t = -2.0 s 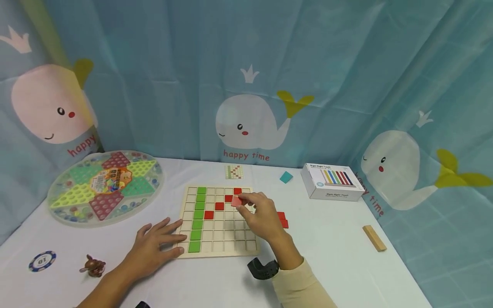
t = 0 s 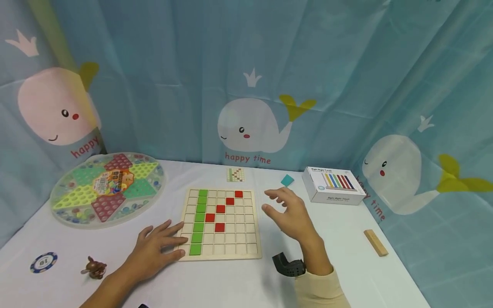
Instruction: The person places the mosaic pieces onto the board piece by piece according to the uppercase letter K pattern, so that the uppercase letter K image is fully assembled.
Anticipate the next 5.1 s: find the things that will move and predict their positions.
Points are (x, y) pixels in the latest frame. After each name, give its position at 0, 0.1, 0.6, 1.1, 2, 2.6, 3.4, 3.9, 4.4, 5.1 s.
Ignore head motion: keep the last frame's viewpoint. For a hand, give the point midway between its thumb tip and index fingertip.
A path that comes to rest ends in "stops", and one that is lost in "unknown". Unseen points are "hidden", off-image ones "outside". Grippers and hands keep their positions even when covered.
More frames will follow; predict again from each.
red square mosaic tile: (282, 219) (282, 219) (282, 219) (282, 219) (259, 213) (233, 232) (230, 238) stops
right hand: (259, 201) (267, 201) (277, 210) (276, 220) (253, 215) (227, 235) (234, 229) (277, 206) (289, 219) (285, 225)

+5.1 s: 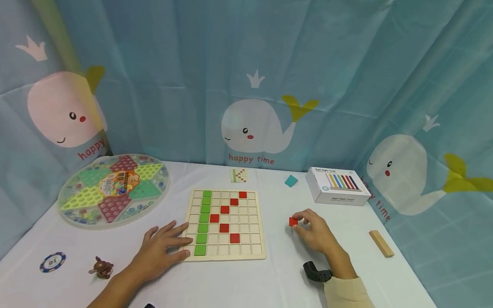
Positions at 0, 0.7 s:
red square mosaic tile: (293, 222) (261, 232)
right hand: (289, 225) (254, 236)

